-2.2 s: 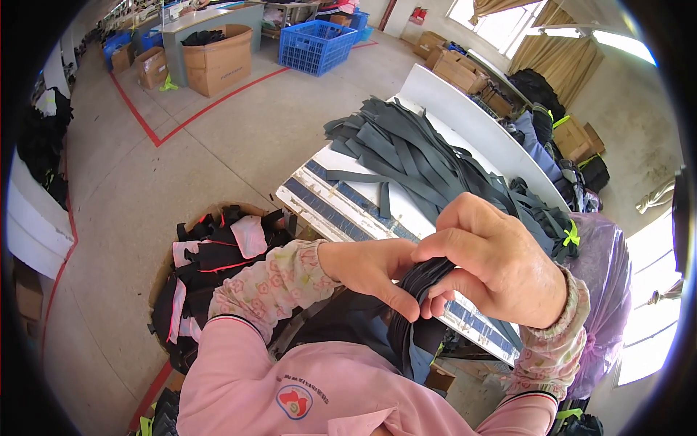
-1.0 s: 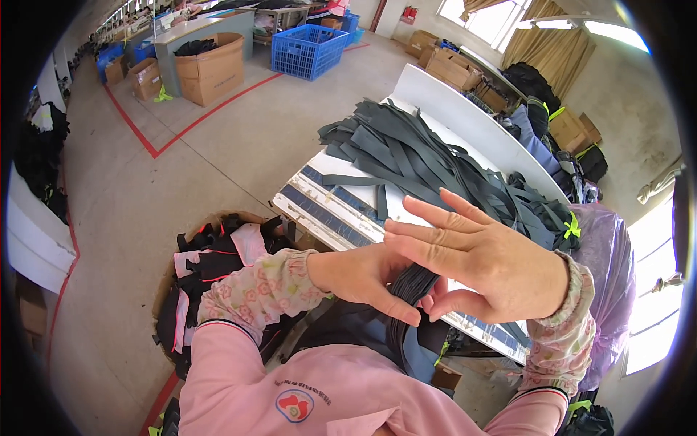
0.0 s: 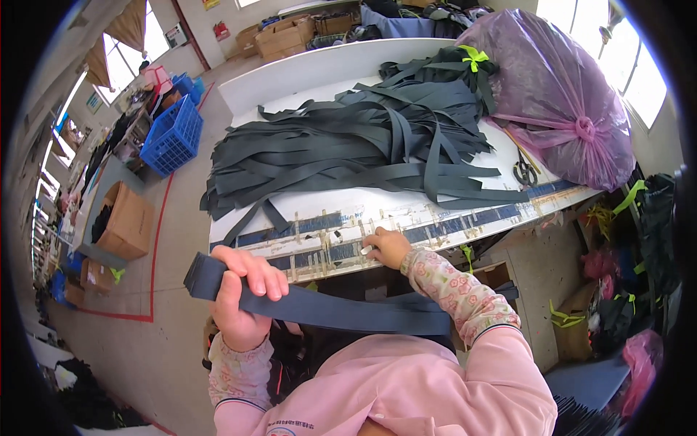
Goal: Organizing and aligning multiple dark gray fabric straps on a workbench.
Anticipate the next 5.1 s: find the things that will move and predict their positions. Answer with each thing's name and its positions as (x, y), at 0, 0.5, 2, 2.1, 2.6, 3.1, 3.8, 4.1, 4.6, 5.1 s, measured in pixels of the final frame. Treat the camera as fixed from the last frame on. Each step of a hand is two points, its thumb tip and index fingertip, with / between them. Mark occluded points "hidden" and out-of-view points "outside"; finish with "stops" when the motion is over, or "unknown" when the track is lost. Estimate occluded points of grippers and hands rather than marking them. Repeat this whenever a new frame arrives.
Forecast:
bundle of dark gray straps: (359, 316) (395, 260) (396, 276) (403, 280) (404, 272) (404, 268) (419, 268) (444, 236) (590, 208) (593, 222)
single dark gray strap: (433, 163) (461, 143) (426, 251) (432, 246) (411, 253) (417, 268) (465, 274) (533, 250) (542, 208) (595, 202)
small white chalk piece: (366, 251) (350, 232) stops
left hand: (224, 275)/(239, 271) (249, 197)/(262, 205) (395, 233)/(395, 236) (407, 242)/(407, 243) (335, 207)/(378, 197) (379, 222)/(378, 197) (379, 191)/(387, 187) (415, 126)/(427, 136) unknown
right hand: (368, 257)/(365, 246) (427, 203)/(437, 198) (459, 172)/(419, 192) (441, 142)/(415, 156) (441, 253)/(431, 259) (447, 267)/(440, 282) (475, 295)/(469, 285) (547, 269)/(547, 261) (540, 268)/(567, 163) (600, 228)/(609, 190)

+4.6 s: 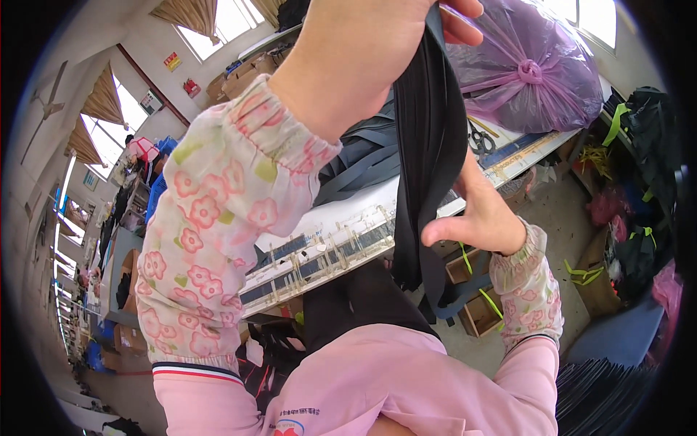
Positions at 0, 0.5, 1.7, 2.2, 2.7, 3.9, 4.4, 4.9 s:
bundle of dark gray straps: (427, 163) (452, 175) (376, 163) (332, 158) (300, 223) (330, 264) (308, 269) (269, 285)
single dark gray strap: (444, 180) (528, 151) hidden hidden hidden hidden hidden hidden
left hand: outside outside/(470, 19) outside unknown
right hand: (426, 242)/(442, 125) (534, 175)/(521, 129) (423, 270)/(428, 255) (451, 253)/(451, 239) (481, 261)/(475, 246) (495, 181)/(482, 169) (375, 258)/(364, 240) (305, 255)/(290, 237)

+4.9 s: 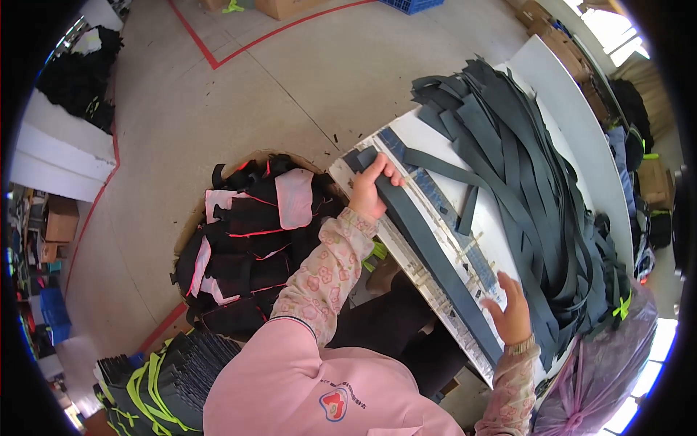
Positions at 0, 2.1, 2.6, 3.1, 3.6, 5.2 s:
bundle of dark gray straps: (436, 259) (450, 272) (459, 300) (478, 321) (488, 344) (494, 345)
left hand: (382, 155)/(384, 166) (383, 177)/(380, 175) (370, 167)/(370, 164) (445, 270)/(452, 265) (429, 280)/(437, 280) (427, 268)/(433, 268)
right hand: (483, 304)/(502, 274) (404, 245)/(410, 216) (478, 349)/(490, 335) (477, 347)/(490, 337) (493, 374)/(514, 374) (510, 374)/(526, 374)

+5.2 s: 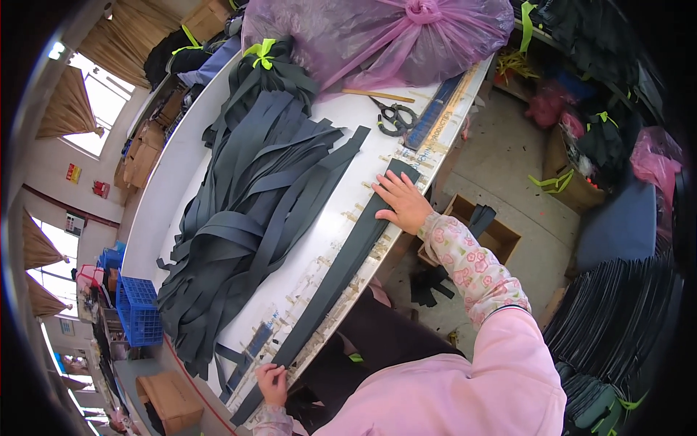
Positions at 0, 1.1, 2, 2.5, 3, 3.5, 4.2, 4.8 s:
bundle of dark gray straps: (340, 275) (296, 349) (288, 357) (288, 358) (298, 344) (308, 331) (297, 347) (288, 358)
small white chalk piece: hidden (284, 322) (279, 369) (282, 371) (316, 311) (319, 314) (273, 347) (283, 369)
right hand: (377, 217)/(375, 184) (299, 320)/(297, 310) (293, 361)/(289, 357) (294, 361)/(293, 357) (331, 296)/(332, 293) (330, 305)/(331, 301) (286, 341)/(278, 335) (294, 360)/(294, 357)

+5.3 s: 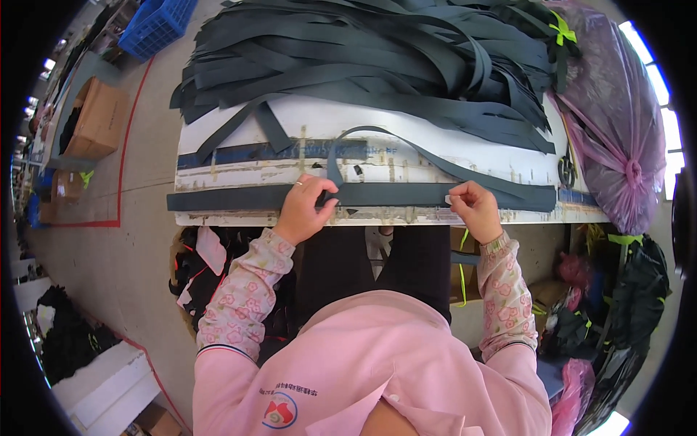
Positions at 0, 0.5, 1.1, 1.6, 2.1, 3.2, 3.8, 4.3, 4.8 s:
bundle of dark gray straps: (368, 195) (383, 194) (349, 192) (360, 195) (379, 194) (348, 194) (379, 194) (380, 193) (374, 194)
small white chalk piece: (449, 198) (443, 207) (350, 202) (409, 195) (444, 203) (350, 207) (443, 203) (415, 206) (352, 191)
right hand: (451, 196)/(451, 195) (450, 202)/(450, 200) (353, 203)/(354, 201) (411, 195)/(410, 193) (448, 201)/(449, 201) (359, 202)/(360, 198) (448, 203)/(448, 202) (422, 211)/(416, 204) (354, 193)/(356, 188)

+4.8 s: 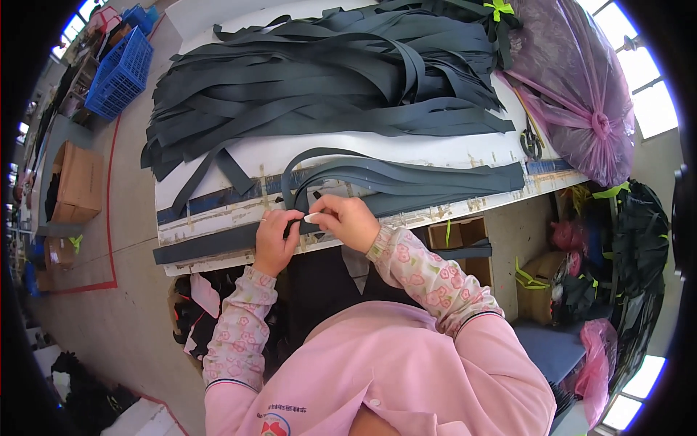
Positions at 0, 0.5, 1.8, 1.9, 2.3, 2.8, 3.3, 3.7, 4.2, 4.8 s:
bundle of dark gray straps: (332, 216) (314, 220) (324, 218) (331, 216) (342, 214) (344, 213) (321, 221) (307, 220) (323, 219) (340, 214)
small white chalk piece: (310, 218) (322, 224) (408, 197) (408, 202) (401, 205) (387, 214) (314, 217) (308, 229) (394, 199) (401, 205)
right hand: (313, 220)/(315, 214) (324, 224)/(322, 217) (409, 195)/(410, 194) (412, 199)/(414, 198) (406, 203)/(408, 201) (392, 215)/(390, 210) (316, 219)/(316, 213) (313, 229)/(313, 224) (395, 197)/(394, 197) (405, 204)/(406, 202)

